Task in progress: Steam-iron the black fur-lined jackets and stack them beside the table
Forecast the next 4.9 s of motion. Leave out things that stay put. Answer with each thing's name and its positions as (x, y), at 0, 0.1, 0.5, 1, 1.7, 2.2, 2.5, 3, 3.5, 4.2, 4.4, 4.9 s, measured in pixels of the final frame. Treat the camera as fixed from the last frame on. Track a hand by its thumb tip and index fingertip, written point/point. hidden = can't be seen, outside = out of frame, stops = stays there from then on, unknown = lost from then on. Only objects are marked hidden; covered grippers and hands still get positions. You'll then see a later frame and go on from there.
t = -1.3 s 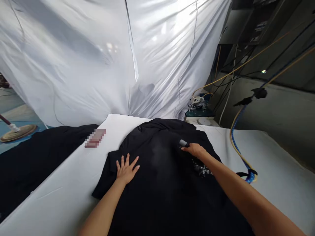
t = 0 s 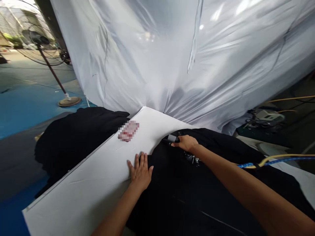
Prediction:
black fur-lined jacket: (207, 193) (207, 193) (207, 193) (207, 193) (207, 193) (207, 193) (207, 193) (207, 193) (207, 193) (207, 193) (207, 193) outside
black steam iron: (182, 149) (183, 141) (182, 159) (206, 215) outside outside outside outside outside outside hidden hidden
left hand: (152, 166)/(147, 153) (149, 166)/(146, 154) (145, 164)/(144, 152) (146, 189)/(141, 188) (137, 195)/(136, 196) (139, 200)/(136, 193) (150, 230)/(152, 216) (129, 211)/(135, 197) outside/(174, 226) outside outside outside
right hand: (173, 143)/(180, 143) (171, 135)/(179, 136) (169, 148)/(177, 147) (186, 194)/(194, 191) (172, 231)/(183, 217) outside outside outside outside unknown

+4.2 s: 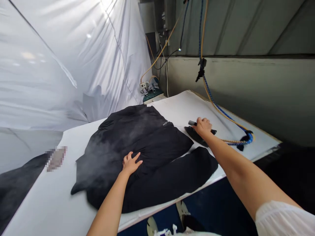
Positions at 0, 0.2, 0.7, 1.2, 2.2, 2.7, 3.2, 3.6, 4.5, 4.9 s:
black fur-lined jacket: (138, 157) (138, 157) (136, 152) (139, 142) (143, 146) (143, 146) (136, 138) (133, 144) (123, 155) (127, 150)
black steam iron: (199, 134) (203, 134) (208, 133) stops
left hand: (141, 161)/(139, 154) (141, 160)/(139, 153) (131, 181)/(128, 174) unknown
right hand: (192, 125)/(197, 121) (191, 137)/(190, 135) (180, 135)/(178, 131) (142, 138)/(145, 136) (132, 131)/(136, 125) (133, 111)/(135, 109) (131, 100)/(132, 100) (130, 114)/(132, 109) (139, 151)/(142, 144) (152, 156)/(170, 153)

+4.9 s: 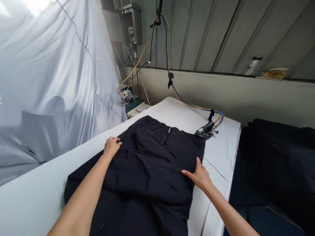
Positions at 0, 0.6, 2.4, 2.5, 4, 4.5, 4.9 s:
black fur-lined jacket: (145, 177) (148, 166) outside outside outside stops
left hand: (122, 143)/(120, 141) (134, 141)/(132, 138) outside/(302, 157) outside/(301, 158) outside outside (297, 170)/(294, 162)
right hand: (183, 169)/(196, 158) (173, 170)/(184, 155) outside outside outside unknown

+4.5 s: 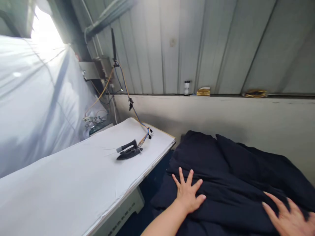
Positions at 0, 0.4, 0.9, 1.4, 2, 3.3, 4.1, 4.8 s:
left hand: (205, 198)/(203, 180) (131, 174)/(136, 168) outside unknown

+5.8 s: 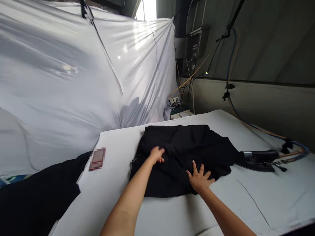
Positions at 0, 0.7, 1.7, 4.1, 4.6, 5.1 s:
black fur-lined jacket: (182, 157) (193, 157) (196, 151) (193, 151) (186, 143) (191, 140)
left hand: (167, 153)/(162, 147) (178, 162)/(173, 154) (150, 179)/(148, 166) (175, 162)/(169, 154) (165, 147)/(158, 142) (152, 159)/(146, 158)
right hand: (189, 170)/(195, 162) (217, 159)/(211, 154) (221, 160)/(209, 156) (216, 136)/(220, 130) (213, 127)/(211, 124) (212, 157)/(199, 152)

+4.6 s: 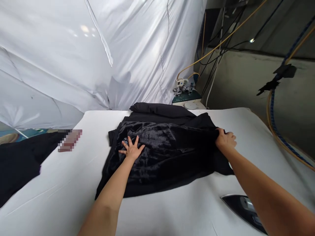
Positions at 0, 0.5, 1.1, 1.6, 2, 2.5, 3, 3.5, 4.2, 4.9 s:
black steam iron: (244, 210) (244, 210) (244, 210) (282, 233) outside (265, 227) (235, 207) (228, 204) (198, 203) (159, 200)
black fur-lined jacket: (165, 152) (170, 152) (147, 162) (164, 164) (164, 164) (164, 164) (164, 164) (164, 164) (164, 164) (157, 159)
left hand: (143, 145)/(137, 137) (121, 157)/(116, 153) (143, 185)/(148, 179) (206, 195)/(211, 193) (226, 214)/(224, 200) (178, 194)/(178, 194) (166, 178)/(170, 169) (152, 189)/(153, 175) (142, 188)/(144, 175) (95, 179)/(97, 175)
right hand: (219, 136)/(219, 130) (197, 179)/(182, 166) (210, 192)/(200, 179) (270, 221)/(271, 208) (280, 203)/(280, 197) (249, 214)/(253, 206) (217, 192)/(224, 187) (210, 182)/(216, 179) (182, 191)/(188, 179) (149, 190)/(159, 177)

